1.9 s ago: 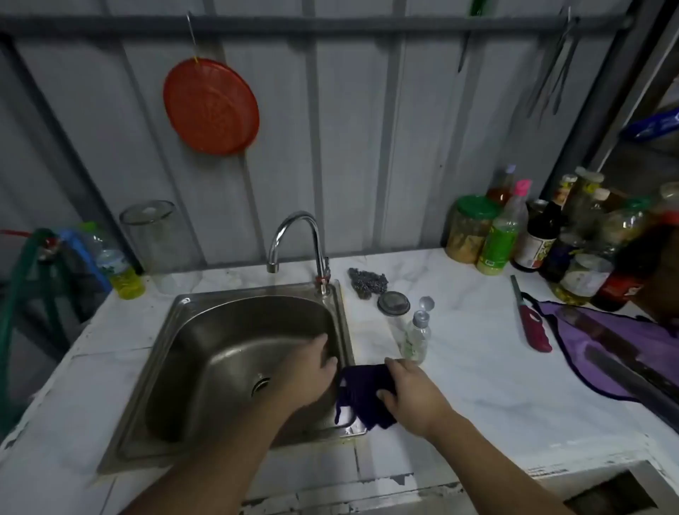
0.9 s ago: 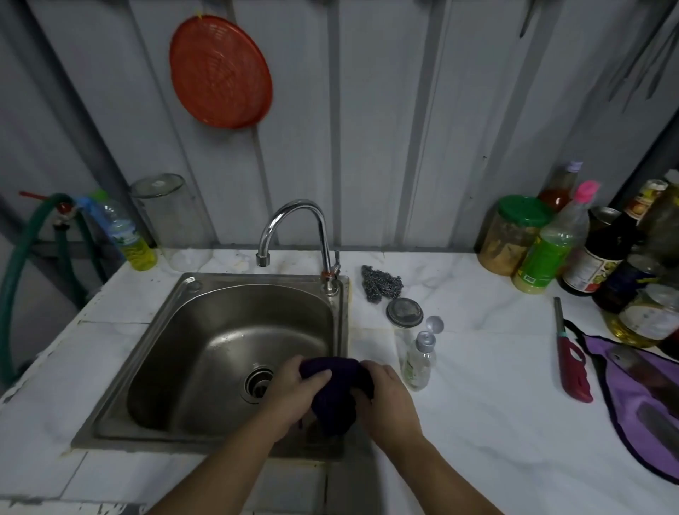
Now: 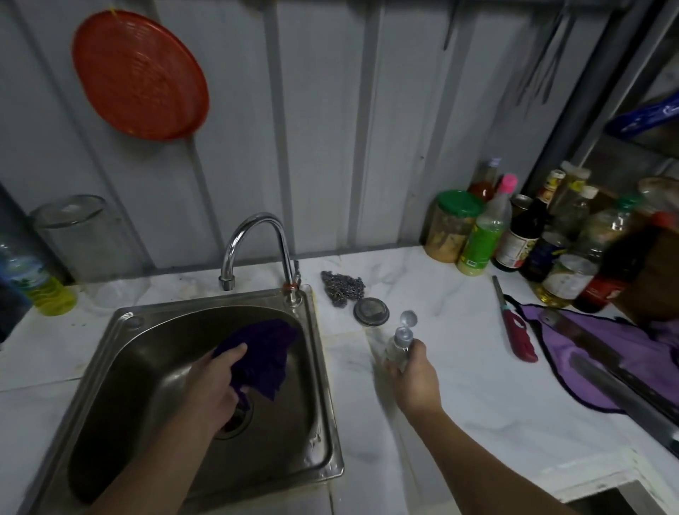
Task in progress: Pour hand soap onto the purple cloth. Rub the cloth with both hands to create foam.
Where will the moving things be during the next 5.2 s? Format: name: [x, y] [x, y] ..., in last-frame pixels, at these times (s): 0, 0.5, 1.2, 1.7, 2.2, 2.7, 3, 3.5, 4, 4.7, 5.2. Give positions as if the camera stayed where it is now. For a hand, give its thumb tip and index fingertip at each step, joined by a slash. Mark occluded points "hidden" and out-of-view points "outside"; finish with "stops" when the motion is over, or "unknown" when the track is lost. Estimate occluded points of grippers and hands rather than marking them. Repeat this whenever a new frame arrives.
dark purple cloth: [260, 356] [259, 355] [238, 367] [226, 363] [223, 360] [220, 362] [221, 364] [232, 364] [238, 369] [207, 377] [218, 365]
small clear flip-top soap bottle: [398, 353] [377, 321] [243, 315] [227, 313] [236, 309] [238, 317] [248, 312] [337, 357] [361, 379] [351, 382] [351, 382]
left hand: [247, 349]/[241, 339] [245, 352]/[246, 342] [222, 365]/[227, 358] [208, 361]/[215, 351] [207, 358]/[215, 349] [205, 357]/[213, 349] [204, 358]/[214, 349] [216, 361]/[224, 353] [224, 366]/[231, 358] [187, 349]/[203, 352] [181, 324]/[218, 336]
right hand: [390, 363]/[404, 352] [376, 339]/[381, 319] [259, 295]/[248, 295] [239, 294]/[235, 292] [262, 301]/[241, 290] [261, 307]/[248, 299] [277, 320]/[258, 299] [328, 368]/[340, 358] [349, 387]/[368, 382] [222, 331]/[222, 340] [224, 318]/[218, 334]

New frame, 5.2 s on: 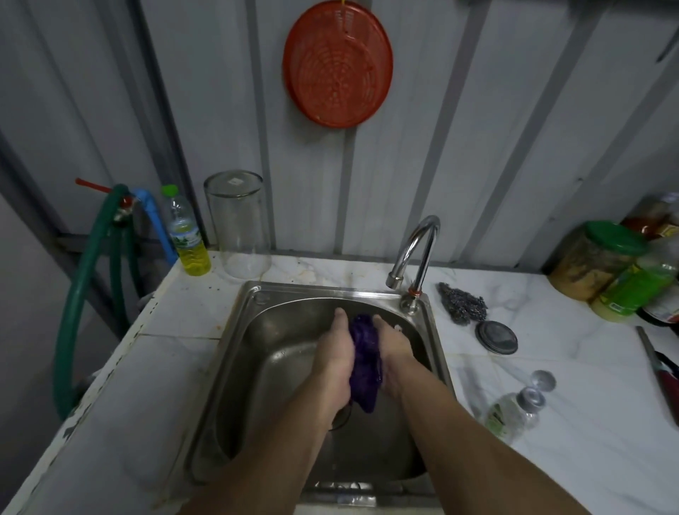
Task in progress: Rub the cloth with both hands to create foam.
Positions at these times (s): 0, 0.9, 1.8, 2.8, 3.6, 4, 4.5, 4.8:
dark purple cloth: [365, 361] [351, 360] [350, 330] [363, 344] [329, 336] [355, 341] [345, 344] [352, 344]
left hand: [337, 312]/[367, 331] [336, 308]/[349, 321] [330, 314]/[358, 338] [368, 316]/[377, 326] [325, 330]/[336, 334] [328, 333]/[343, 337] [332, 321]/[343, 319] [330, 312]/[344, 329]
right hand: [373, 314]/[363, 329] [360, 312]/[355, 329] [364, 311]/[361, 305] [376, 314]/[366, 328] [341, 329]/[339, 358] [386, 303]/[372, 320] [370, 321]/[364, 328] [359, 323]/[357, 317]

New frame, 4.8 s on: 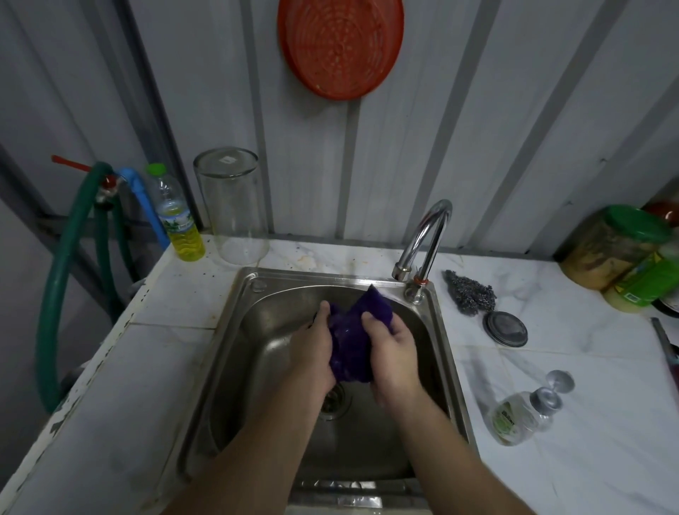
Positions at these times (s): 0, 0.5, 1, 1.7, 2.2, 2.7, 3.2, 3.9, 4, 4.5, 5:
dark purple cloth: [354, 338] [361, 320] [358, 318] [370, 328] [353, 324] [349, 320] [365, 331] [377, 331] [385, 324] [366, 340] [376, 343]
left hand: [331, 302]/[345, 320] [343, 291]/[353, 303] [350, 315]/[357, 320] [357, 295]/[369, 307] [343, 296]/[359, 313] [344, 297]/[353, 310] [360, 306]/[378, 326] [329, 316]/[350, 332] [336, 314]/[357, 344] [357, 294]/[381, 311] [373, 304]/[385, 315]
right hand: [362, 317]/[360, 310] [356, 316]/[349, 329] [358, 315]/[353, 331] [374, 308]/[367, 324] [344, 322]/[345, 335] [339, 321]/[341, 333] [373, 297]/[367, 315] [398, 291]/[388, 303] [385, 295]/[384, 303] [389, 301]/[385, 299] [396, 297]/[382, 319]

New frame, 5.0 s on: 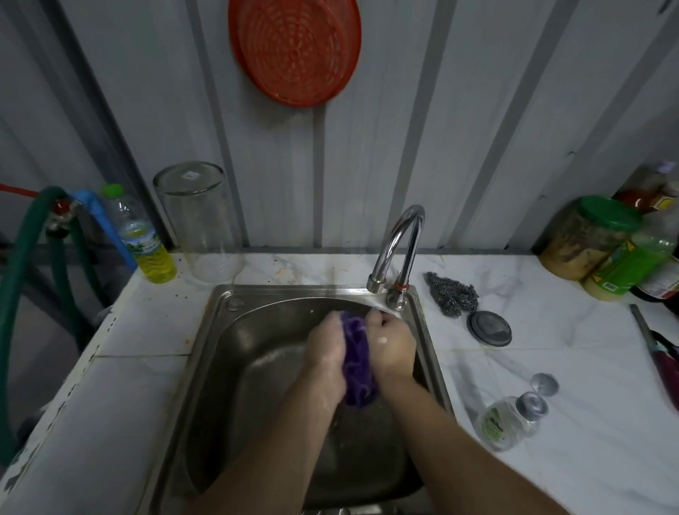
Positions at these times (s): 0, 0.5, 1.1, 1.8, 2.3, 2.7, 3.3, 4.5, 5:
dark purple cloth: [356, 359] [335, 350] [321, 339] [346, 332] [347, 348] [347, 346] [349, 347] [369, 363] [368, 342]
left hand: [351, 317]/[363, 329] [336, 314]/[339, 325] [324, 321]/[329, 335] [323, 319]/[362, 341] [320, 314]/[361, 328] [349, 316]/[363, 331] [340, 312]/[360, 326] [381, 337]/[386, 341] [370, 328]/[366, 323]
right hand: [374, 308]/[361, 332] [359, 317]/[339, 344] [343, 318]/[331, 345] [332, 337]/[335, 334] [368, 317]/[372, 311] [352, 314]/[348, 335] [357, 319]/[353, 341] [384, 307]/[365, 324] [429, 253]/[419, 257]

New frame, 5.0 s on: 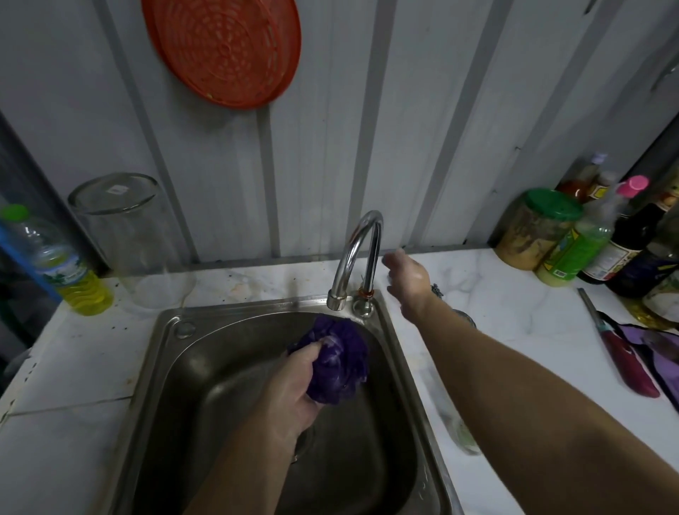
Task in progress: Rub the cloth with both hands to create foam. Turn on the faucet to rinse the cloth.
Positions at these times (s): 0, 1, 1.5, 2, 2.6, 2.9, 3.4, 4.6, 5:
dark purple cloth: [334, 361] [327, 344] [321, 350] [312, 377] [314, 366] [310, 360] [325, 364] [322, 382] [316, 402]
left hand: [335, 346]/[331, 339] [328, 327]/[328, 322] [295, 322]/[325, 324] [306, 302]/[334, 325] [282, 326]/[303, 352] [264, 333]/[301, 346] [311, 350]/[354, 392] [339, 357]/[356, 377] [341, 372]/[335, 374]
right hand: [391, 258]/[382, 262] [408, 288]/[387, 278] [332, 307]/[332, 307] [304, 332]/[299, 323] [332, 322]/[321, 327] [334, 316]/[338, 322] [344, 321]/[339, 314] [329, 323]/[316, 334] [312, 309]/[314, 321]

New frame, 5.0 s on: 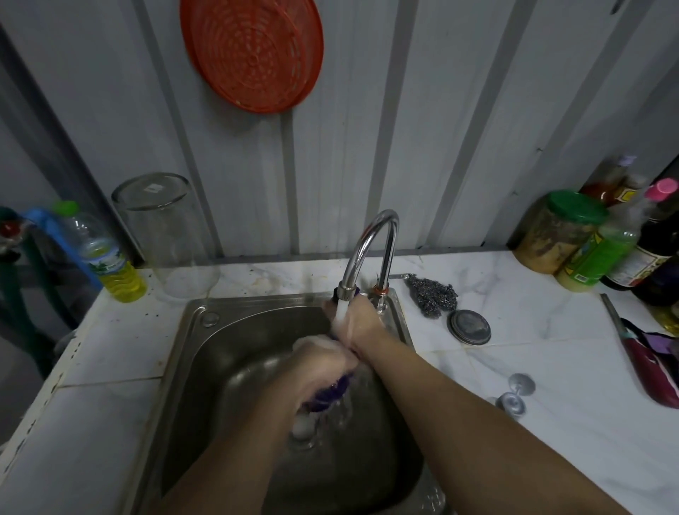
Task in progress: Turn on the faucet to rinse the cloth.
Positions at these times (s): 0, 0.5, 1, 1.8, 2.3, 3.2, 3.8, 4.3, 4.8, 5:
dark purple cloth: [329, 391] [330, 359] [342, 330] [341, 339] [340, 345] [330, 353] [323, 358] [331, 365] [351, 322] [337, 367]
left hand: [353, 364]/[347, 365] [340, 300]/[362, 352] [335, 324]/[348, 328] [337, 308]/[346, 320] [328, 331]/[346, 336] [316, 337]/[314, 322] [296, 325]/[304, 326] [330, 325]/[343, 340] [313, 300]/[328, 319] [320, 303]/[330, 311]
right hand: [327, 304]/[329, 315] [334, 300]/[327, 308] [322, 331]/[323, 337] [338, 311]/[319, 327] [342, 322]/[328, 330] [340, 329]/[328, 335] [328, 350]/[323, 341] [339, 345]/[337, 326] [332, 313]/[331, 322] [341, 312]/[326, 330]

